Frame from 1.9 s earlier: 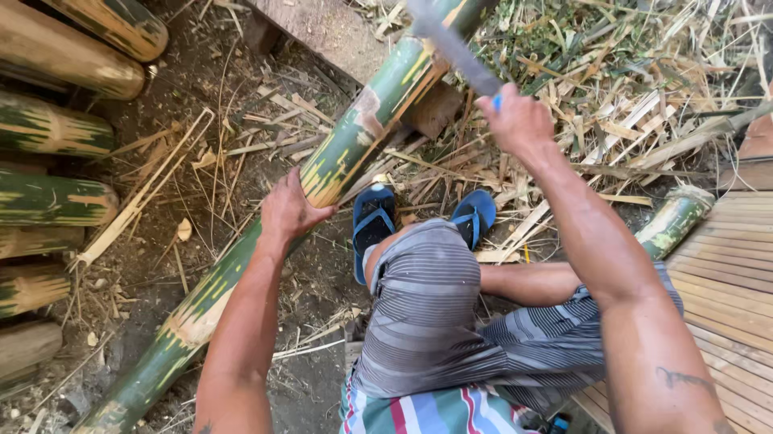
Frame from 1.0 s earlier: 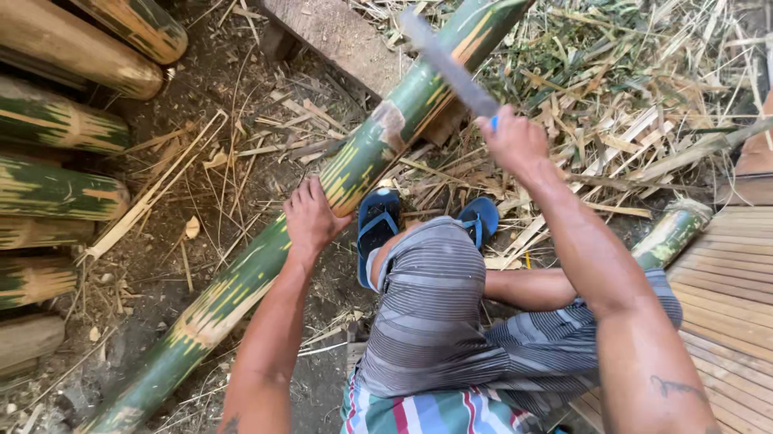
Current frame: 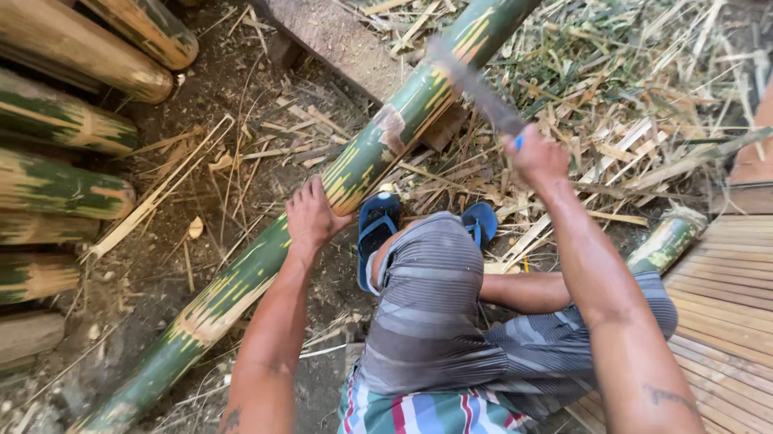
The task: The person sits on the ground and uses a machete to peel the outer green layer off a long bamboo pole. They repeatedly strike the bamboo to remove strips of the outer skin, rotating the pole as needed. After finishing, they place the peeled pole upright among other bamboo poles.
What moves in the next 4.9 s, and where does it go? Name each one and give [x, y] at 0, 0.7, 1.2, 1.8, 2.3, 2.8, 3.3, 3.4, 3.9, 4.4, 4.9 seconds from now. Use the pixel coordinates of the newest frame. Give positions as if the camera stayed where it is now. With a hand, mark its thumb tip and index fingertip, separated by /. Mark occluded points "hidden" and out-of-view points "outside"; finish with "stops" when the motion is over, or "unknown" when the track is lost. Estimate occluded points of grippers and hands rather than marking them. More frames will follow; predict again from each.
blue-handled machete: [486, 99] [459, 105] [473, 107] [470, 100] [433, 155] [421, 155] [429, 179] [503, 117] [415, 187] [428, 156] [689, 76]
long green bamboo pole: [338, 195] [338, 204] [348, 198] [349, 196] [349, 194] [345, 202] [348, 198] [347, 202] [353, 204] stops
left hand: [354, 215]/[316, 174] [341, 224]/[326, 183] [353, 220]/[333, 182] [356, 225]/[326, 188] [358, 224]/[327, 185] [359, 231]/[326, 188] [360, 227]/[326, 183] [360, 230]/[326, 187] [364, 229]/[328, 186] [366, 234]/[329, 190] [364, 236]/[330, 194]
right hand: [506, 136]/[525, 145] [477, 147]/[492, 154] [492, 143]/[514, 152] [490, 138]/[512, 145] [464, 185]/[489, 178] [454, 183]/[474, 178] [465, 199]/[491, 187] [514, 140]/[537, 149] [463, 184]/[477, 181] [457, 194]/[473, 189] [673, 103]/[672, 113]

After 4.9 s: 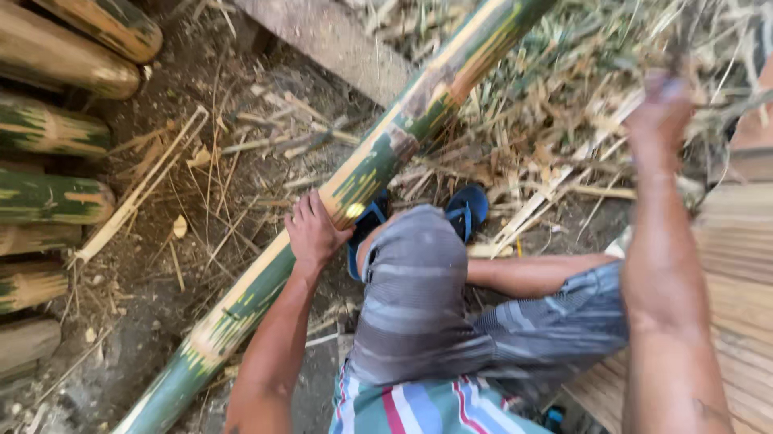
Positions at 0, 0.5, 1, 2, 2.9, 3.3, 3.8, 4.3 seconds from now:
blue-handled machete: [676, 51] [444, 90] [463, 85] [465, 81] [640, 13] [589, 62] [449, 118] [511, 79]
right hand: [660, 80]/[660, 91] [463, 136]/[490, 139] [480, 125]/[505, 131] [482, 131]/[506, 137] [597, 47]/[605, 63] [574, 98]/[575, 110] [475, 148]/[497, 156] [526, 110]/[515, 125]

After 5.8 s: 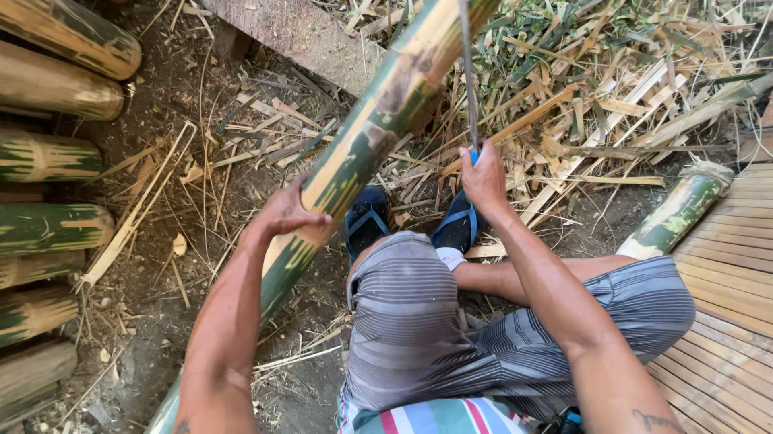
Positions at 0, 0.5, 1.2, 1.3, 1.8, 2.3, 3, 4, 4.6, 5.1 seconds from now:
blue-handled machete: [471, 102] [471, 75] [392, 142] [405, 144] [363, 198] [371, 195] [418, 98] [384, 148] [484, 67] [475, 56]
long green bamboo pole: [312, 222] [296, 218] [290, 221] [290, 224] [289, 226] [296, 228] [300, 226] [309, 221] stops
left hand: [330, 227]/[311, 172] [313, 238]/[282, 186] [304, 236]/[272, 194] [305, 236]/[272, 193] [307, 236]/[272, 191] [312, 239]/[275, 194] [319, 242]/[276, 203] [328, 242]/[281, 203] [331, 240]/[281, 203] [332, 234]/[281, 203]
right hand: [460, 152]/[474, 150] [479, 134]/[500, 126] [429, 169]/[455, 163] [446, 163]/[471, 159] [415, 212]/[438, 191] [414, 205]/[440, 186] [452, 141]/[472, 150] [421, 180]/[449, 170] [488, 110]/[504, 128] [482, 105]/[502, 122]

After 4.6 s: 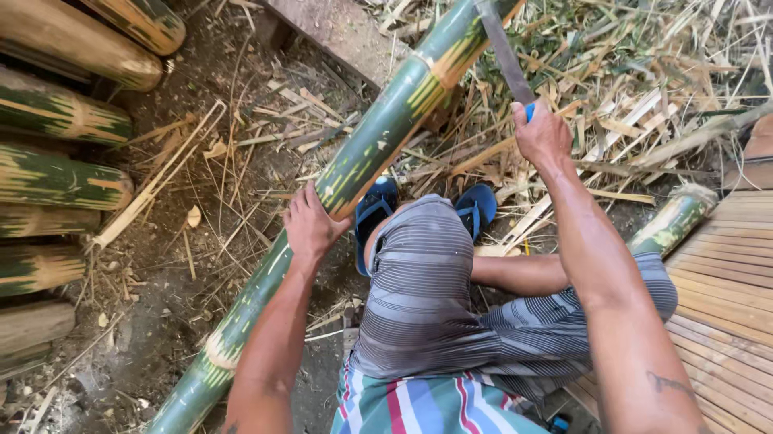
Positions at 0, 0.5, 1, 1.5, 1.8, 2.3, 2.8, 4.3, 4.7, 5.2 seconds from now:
blue-handled machete: [508, 66] [502, 55] [553, 68] [477, 87] [397, 190] [528, 62] [437, 109] [420, 122] [492, 77] [458, 112]
long green bamboo pole: [333, 200] [336, 197] [323, 210] [335, 218] [333, 218] [333, 219] [325, 214] [318, 212] [323, 219] [342, 223]
left hand: [350, 219]/[306, 180] [351, 214]/[307, 179] [337, 222]/[310, 175] [354, 239]/[311, 197] [352, 232]/[316, 189] [349, 232]/[316, 196] [337, 226]/[309, 185] [329, 224]/[313, 190] [336, 230]/[311, 190] [361, 240]/[319, 197]
right hand: [509, 106]/[522, 125] [506, 100]/[521, 118] [546, 112]/[559, 121] [490, 137]/[510, 139] [451, 192]/[464, 182] [530, 89]/[529, 111] [465, 142]/[492, 142] [457, 153]/[475, 159] [499, 122]/[512, 133] [479, 148]/[503, 147]

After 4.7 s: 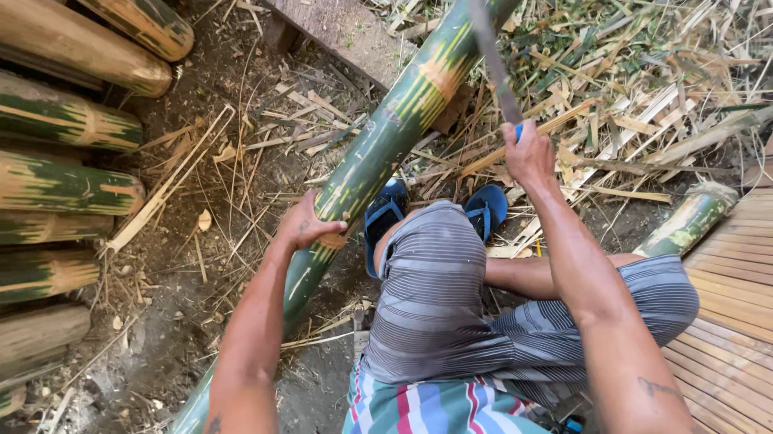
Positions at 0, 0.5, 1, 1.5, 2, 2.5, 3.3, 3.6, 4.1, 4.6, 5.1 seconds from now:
blue-handled machete: [499, 78] [465, 114] [449, 117] [446, 144] [422, 182] [562, 59] [456, 98] [459, 91] [529, 48] [443, 116] [506, 58]
long green bamboo pole: [331, 221] [350, 224] [353, 219] [352, 220] [353, 219] [355, 228] [321, 233] [316, 237] stops
left hand: [344, 231]/[319, 192] [369, 241]/[327, 199] [369, 241]/[327, 198] [371, 237]/[328, 197] [373, 240]/[328, 200] [374, 248]/[332, 200] [335, 260]/[305, 203] [330, 260]/[301, 205] stops
right hand: [507, 122]/[520, 134] [486, 149]/[510, 148] [480, 147]/[501, 153] [486, 154]/[509, 153] [471, 184]/[495, 172] [568, 101]/[569, 124] [482, 142]/[501, 148] [481, 133]/[504, 140] [530, 85]/[547, 102] [474, 150]/[501, 145] [539, 91]/[558, 100]

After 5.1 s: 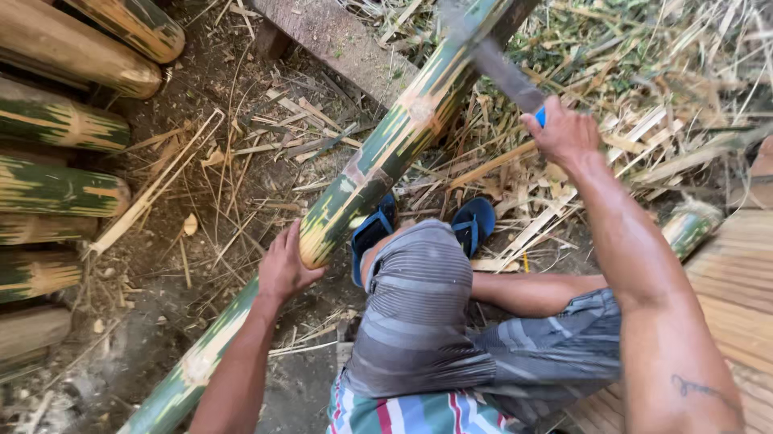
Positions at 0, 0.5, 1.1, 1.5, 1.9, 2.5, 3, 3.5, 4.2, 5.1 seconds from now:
blue-handled machete: [505, 75] [492, 81] [480, 90] [462, 113] [445, 121] [413, 184] [535, 79] [457, 108] [435, 134] [407, 150]
long green bamboo pole: [314, 248] [317, 241] [311, 250] [250, 323] [232, 347] [235, 343] [227, 341] [228, 335] [220, 336] [214, 336]
left hand: [326, 271]/[293, 218] [330, 258]/[296, 215] [335, 174]/[334, 188] [277, 240]/[273, 252] [369, 241]/[336, 190] [369, 226]/[327, 183] [368, 227]/[327, 185] [366, 226]/[325, 182] [359, 223]/[324, 179] [358, 221]/[321, 178]
right hand: [536, 108]/[555, 118] [490, 133]/[515, 132] [482, 147]/[508, 143] [473, 164]/[499, 158] [452, 176]/[476, 167] [455, 191]/[479, 179] [538, 113]/[537, 137] [475, 151]/[495, 155] [465, 167]/[490, 167] [447, 178]/[467, 176]

